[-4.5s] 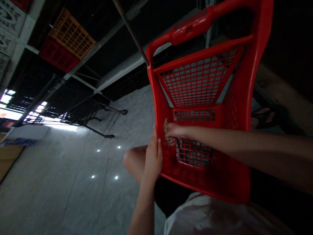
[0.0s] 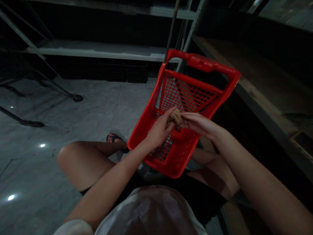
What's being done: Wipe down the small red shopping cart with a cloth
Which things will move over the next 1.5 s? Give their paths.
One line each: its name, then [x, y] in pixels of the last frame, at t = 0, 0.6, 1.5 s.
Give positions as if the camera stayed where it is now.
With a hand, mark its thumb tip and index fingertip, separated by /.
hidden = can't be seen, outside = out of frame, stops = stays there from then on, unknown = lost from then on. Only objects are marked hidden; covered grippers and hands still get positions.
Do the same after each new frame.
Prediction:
small red shopping cart: [180, 112] [174, 108] [165, 115]
crumpled tan cloth: [176, 118] [183, 138] hidden
left hand: [173, 124]/[175, 107] [186, 138]/[192, 139] unknown
right hand: [180, 116]/[174, 117] [190, 100]/[184, 102] [185, 99]/[188, 83]

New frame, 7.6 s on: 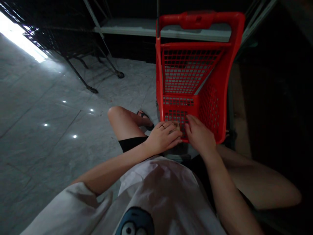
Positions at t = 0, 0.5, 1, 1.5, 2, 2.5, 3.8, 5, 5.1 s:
small red shopping cart: [196, 82] [193, 74] [190, 68] [195, 66] [198, 64] [203, 56] [183, 68] [186, 74] [189, 73]
crumpled tan cloth: [175, 129] [164, 81] [167, 97] [168, 81] [171, 99] [165, 91] [168, 86] [170, 103] [166, 100]
left hand: [180, 141]/[179, 135] [170, 80]/[171, 79] [167, 103]/[165, 90] [171, 76]/[174, 66] [169, 98]/[171, 88] [165, 96]/[160, 87] [164, 84]/[162, 81] [166, 101]/[168, 106] [163, 95]/[166, 103]
right hand: [191, 121]/[189, 114] [188, 116]/[187, 119] [188, 104]/[188, 106] [182, 110]/[186, 117] [183, 104]/[184, 110] [170, 92]/[168, 98] [160, 72]/[157, 80] [165, 90]/[165, 90] [165, 97]/[166, 93]

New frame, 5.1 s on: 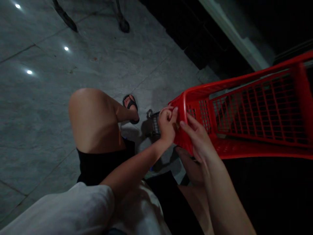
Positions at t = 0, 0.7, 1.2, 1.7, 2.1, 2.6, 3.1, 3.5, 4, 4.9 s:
small red shopping cart: [240, 116] [272, 140] [266, 138] [253, 137] [256, 141] [257, 139] [273, 148] [266, 148] [261, 138] [255, 128]
crumpled tan cloth: [173, 117] [193, 144] [219, 144] [207, 157] [219, 128] [219, 148] [203, 140] [227, 123] [218, 142] [227, 109]
left hand: [174, 108]/[171, 120] [207, 146]/[210, 133] [221, 139]/[236, 127] [207, 152]/[220, 144] [230, 125]/[234, 114] [219, 150]/[231, 135] [208, 134]/[216, 130] [230, 120]/[241, 111] [225, 149]/[230, 128] [228, 105]/[233, 83]
right hand: [179, 121]/[180, 111] [215, 160]/[198, 145] [236, 140]/[215, 128] [236, 138]/[212, 126] [237, 136]/[218, 121] [232, 135]/[220, 128] [228, 136]/[212, 129] [226, 141]/[210, 132] [228, 146]/[211, 137] [249, 111]/[232, 100]

